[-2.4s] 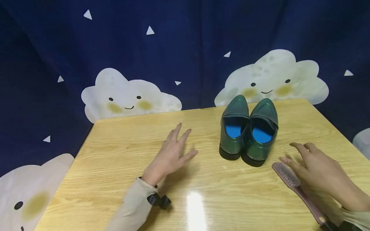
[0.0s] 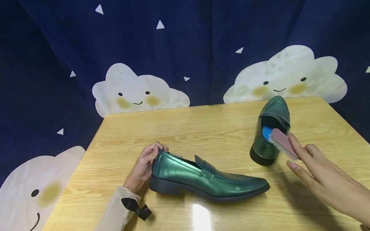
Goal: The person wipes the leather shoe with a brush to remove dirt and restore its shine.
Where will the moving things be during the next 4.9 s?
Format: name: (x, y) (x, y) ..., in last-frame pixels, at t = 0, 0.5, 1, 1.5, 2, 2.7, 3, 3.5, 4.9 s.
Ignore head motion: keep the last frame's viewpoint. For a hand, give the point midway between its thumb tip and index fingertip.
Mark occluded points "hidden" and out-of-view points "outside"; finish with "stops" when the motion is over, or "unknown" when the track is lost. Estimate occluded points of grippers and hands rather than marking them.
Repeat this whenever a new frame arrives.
green leather loafer: (207, 180) (237, 176) (236, 175) (236, 169) (237, 171) (236, 168) stops
pink shoe brush: (287, 146) (214, 175) (207, 162) (202, 174) (201, 177) (203, 170) (202, 171) (205, 161) (203, 176)
left hand: (162, 149) (191, 150) (194, 164) (195, 170) stops
right hand: (289, 148) (220, 175) (213, 167) (207, 176) (207, 179) (206, 173) (206, 175) (207, 167) (205, 179)

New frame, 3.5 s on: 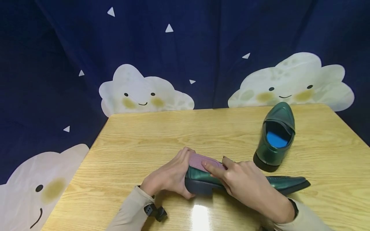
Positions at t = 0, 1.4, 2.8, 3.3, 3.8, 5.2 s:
pink shoe brush: (209, 165) (206, 180) (213, 167) (212, 179) (216, 177) (222, 167)
right hand: (210, 171) (208, 183) (216, 174) (214, 184) (218, 182) (222, 174)

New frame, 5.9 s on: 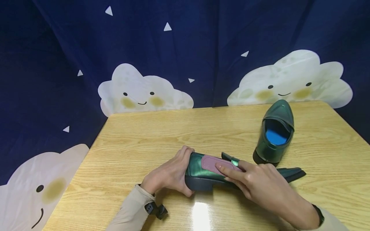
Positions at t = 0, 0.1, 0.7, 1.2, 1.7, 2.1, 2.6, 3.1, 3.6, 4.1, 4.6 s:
pink shoe brush: (222, 166) (219, 172) (220, 174) (224, 166) (226, 168) (225, 176) (225, 180) (230, 173) (230, 171) (230, 172) (233, 167)
right hand: (222, 174) (221, 178) (221, 180) (225, 173) (227, 177) (228, 181) (228, 185) (231, 180) (232, 179) (232, 179) (237, 176)

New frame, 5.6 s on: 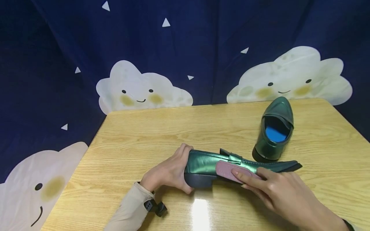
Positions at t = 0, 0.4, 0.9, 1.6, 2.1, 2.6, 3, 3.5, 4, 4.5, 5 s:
green leather loafer: (234, 164) (232, 172) (233, 163) (234, 163) (232, 171) (233, 164) (231, 169) (233, 168) stops
pink shoe brush: (236, 173) (241, 164) (237, 175) (241, 172) (245, 168) (246, 178) (253, 169) (261, 169) (267, 168) (273, 169) (277, 171)
right hand: (240, 182) (248, 173) (241, 181) (246, 181) (251, 176) (254, 184) (261, 181) (271, 183) (278, 182) (284, 185) (286, 184)

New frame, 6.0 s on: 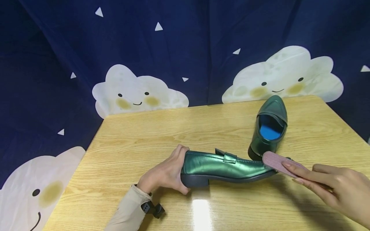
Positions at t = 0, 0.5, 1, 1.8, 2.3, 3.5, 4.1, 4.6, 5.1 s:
green leather loafer: (230, 167) (230, 168) (230, 168) (230, 168) (230, 168) (226, 177) (227, 182) (229, 183) (230, 183)
pink shoe brush: (284, 166) (285, 168) (290, 167) (294, 164) (298, 163) (288, 182) (278, 183) (290, 187) (295, 189)
right hand: (290, 174) (295, 176) (300, 176) (307, 172) (309, 171) (297, 191) (289, 199) (301, 201) (305, 197)

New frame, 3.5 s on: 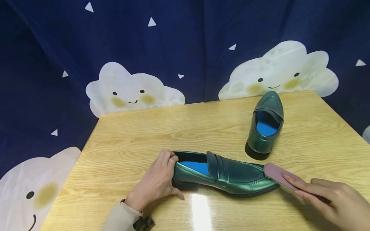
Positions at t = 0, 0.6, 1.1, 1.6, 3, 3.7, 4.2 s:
pink shoe brush: (284, 178) (275, 179) (287, 183) (291, 184) (283, 184) (266, 180) (251, 172)
left hand: (184, 176) (191, 175) (197, 177) stops
right hand: (293, 186) (286, 194) (297, 196) (301, 192) (291, 197) (273, 192) (254, 179)

